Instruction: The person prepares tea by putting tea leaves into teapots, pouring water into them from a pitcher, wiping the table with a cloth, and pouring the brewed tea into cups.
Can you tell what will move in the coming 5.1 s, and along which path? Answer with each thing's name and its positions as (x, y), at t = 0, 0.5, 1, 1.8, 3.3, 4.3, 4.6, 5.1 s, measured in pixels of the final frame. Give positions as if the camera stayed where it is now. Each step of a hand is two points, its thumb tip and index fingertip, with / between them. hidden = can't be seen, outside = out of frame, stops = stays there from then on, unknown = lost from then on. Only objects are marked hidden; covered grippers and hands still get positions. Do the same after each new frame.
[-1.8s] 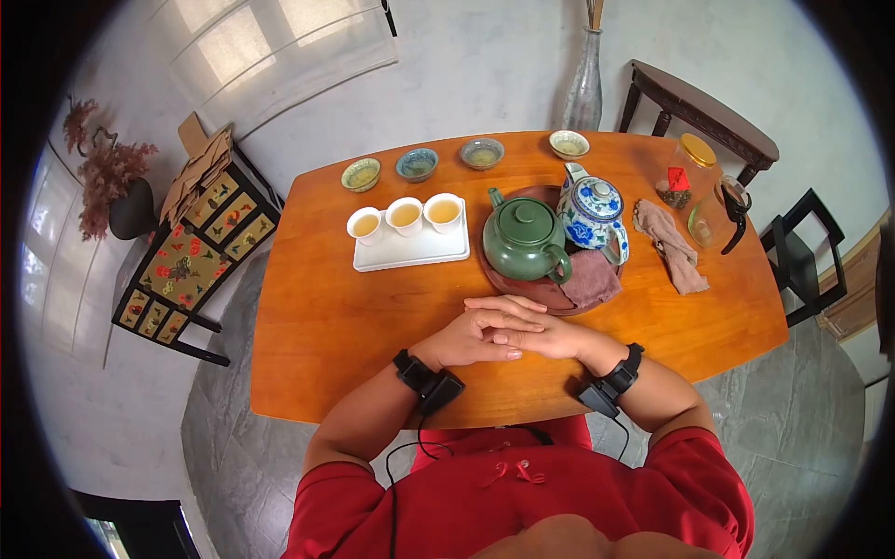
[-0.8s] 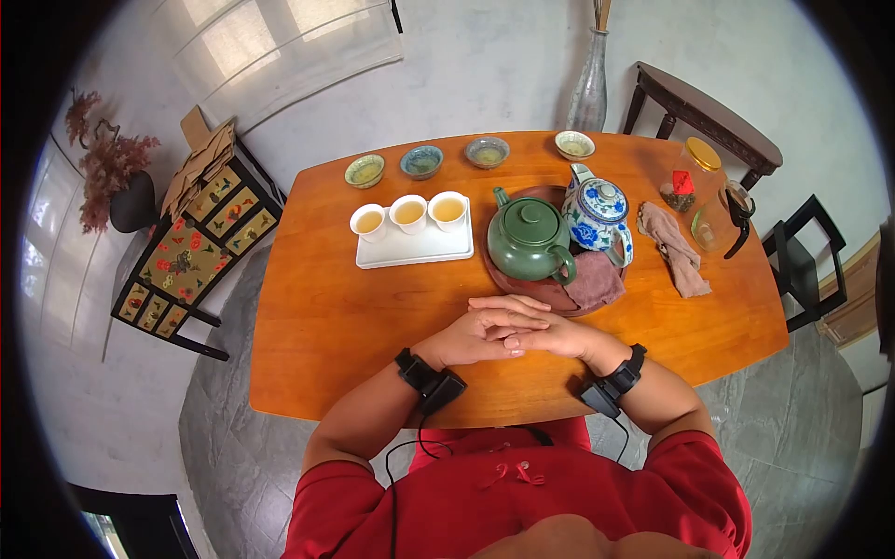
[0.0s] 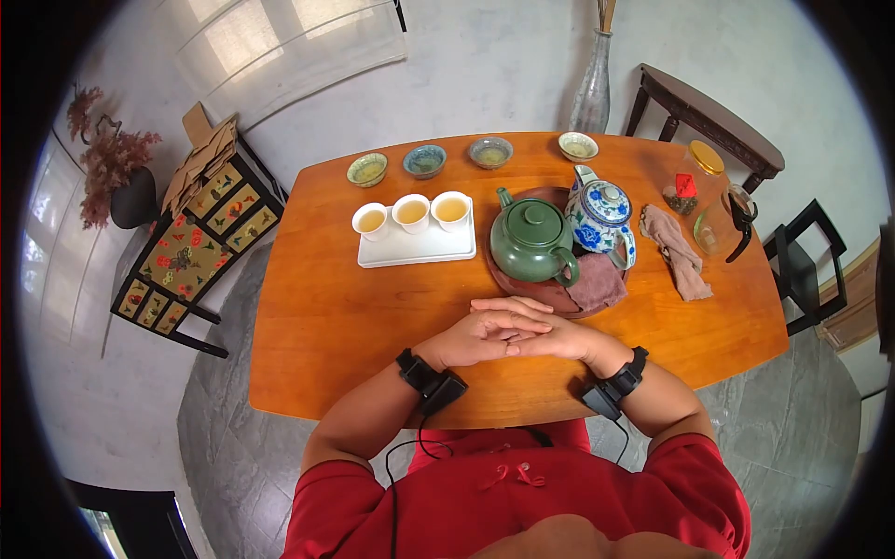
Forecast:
right hand: (509, 352)/(481, 311) (507, 351)/(479, 309) (512, 327)/(478, 311) (520, 324)/(482, 308) (510, 344)/(480, 303) (514, 333)/(480, 301) stops

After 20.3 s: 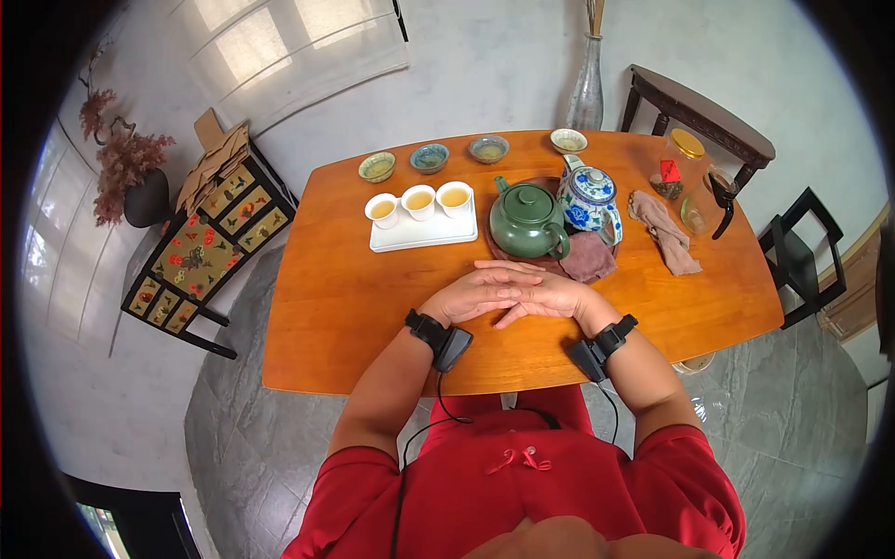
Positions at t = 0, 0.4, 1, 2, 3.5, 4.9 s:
left hand: (513, 293)/(538, 282) (513, 296)/(538, 278) (508, 295)/(536, 282) (511, 293)/(533, 282) (503, 275)/(533, 279) (510, 287)/(538, 276)

